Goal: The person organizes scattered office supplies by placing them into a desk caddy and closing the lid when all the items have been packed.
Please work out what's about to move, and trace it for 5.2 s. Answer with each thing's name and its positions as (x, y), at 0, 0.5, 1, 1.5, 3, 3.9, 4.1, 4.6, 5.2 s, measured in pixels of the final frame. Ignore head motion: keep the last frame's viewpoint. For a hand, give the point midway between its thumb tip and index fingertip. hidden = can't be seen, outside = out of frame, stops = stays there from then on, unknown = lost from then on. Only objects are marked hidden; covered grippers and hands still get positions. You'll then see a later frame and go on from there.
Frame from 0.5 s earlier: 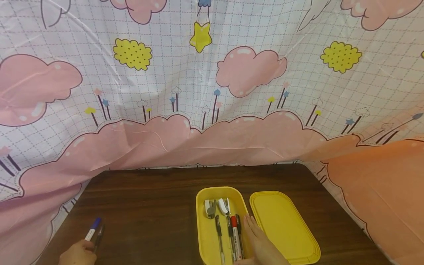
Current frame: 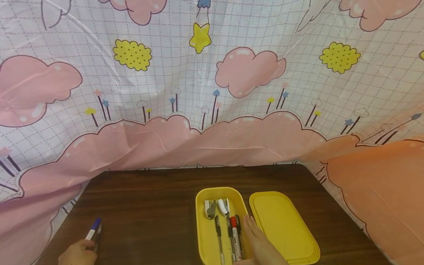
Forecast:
black gel pen with clear barrel: (96, 243) (98, 240) (107, 222) (133, 198) (193, 198) (214, 214) (216, 218) (223, 223) (225, 228)

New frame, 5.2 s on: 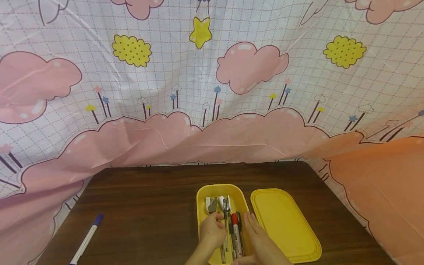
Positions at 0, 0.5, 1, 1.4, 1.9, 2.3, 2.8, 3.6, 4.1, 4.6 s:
black gel pen with clear barrel: (226, 225) (227, 228) (227, 230) (228, 230) (228, 230) (225, 235) stops
left hand: (227, 223) (228, 225) (227, 226) (227, 226) (228, 225) (231, 221) (226, 213) (200, 198) (163, 194) (125, 197)

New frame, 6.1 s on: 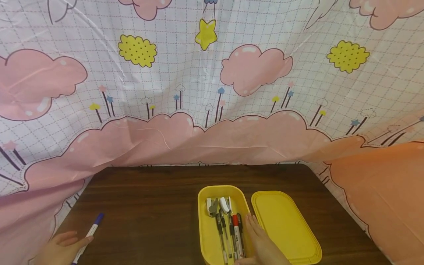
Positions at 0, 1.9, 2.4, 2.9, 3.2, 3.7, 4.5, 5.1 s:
white marker with blue cap: (88, 238) hidden (87, 228) (93, 217) (100, 211) (117, 203) (158, 197) (187, 199)

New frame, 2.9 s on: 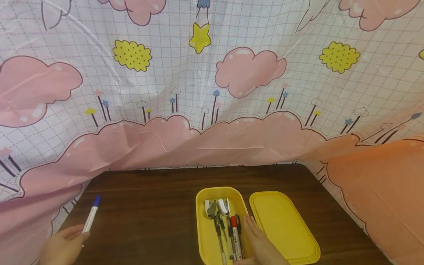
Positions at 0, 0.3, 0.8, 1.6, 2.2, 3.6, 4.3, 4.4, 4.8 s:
white marker with blue cap: (89, 221) (97, 215) (114, 206) (154, 200) (183, 201) (228, 217) (233, 231) (233, 231) (237, 234)
left hand: (93, 225) (100, 218) (116, 210) (157, 206) (185, 205) (230, 222) (235, 236) (236, 236) (238, 237)

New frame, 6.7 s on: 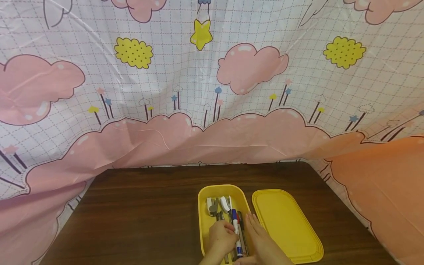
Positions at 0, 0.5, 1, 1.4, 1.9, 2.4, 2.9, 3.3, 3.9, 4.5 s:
left hand: (239, 231) (236, 226) (230, 218) (225, 210) (219, 212) (216, 218) (214, 228) unknown

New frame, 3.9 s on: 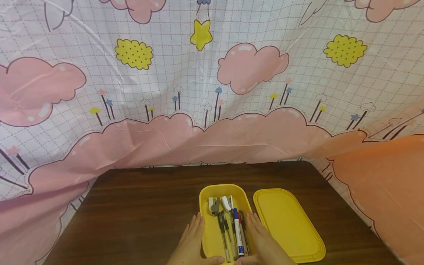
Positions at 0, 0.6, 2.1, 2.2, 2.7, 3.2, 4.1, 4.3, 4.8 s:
right hand: (243, 235) (243, 235) (274, 205) (279, 205) (294, 214) (299, 225) stops

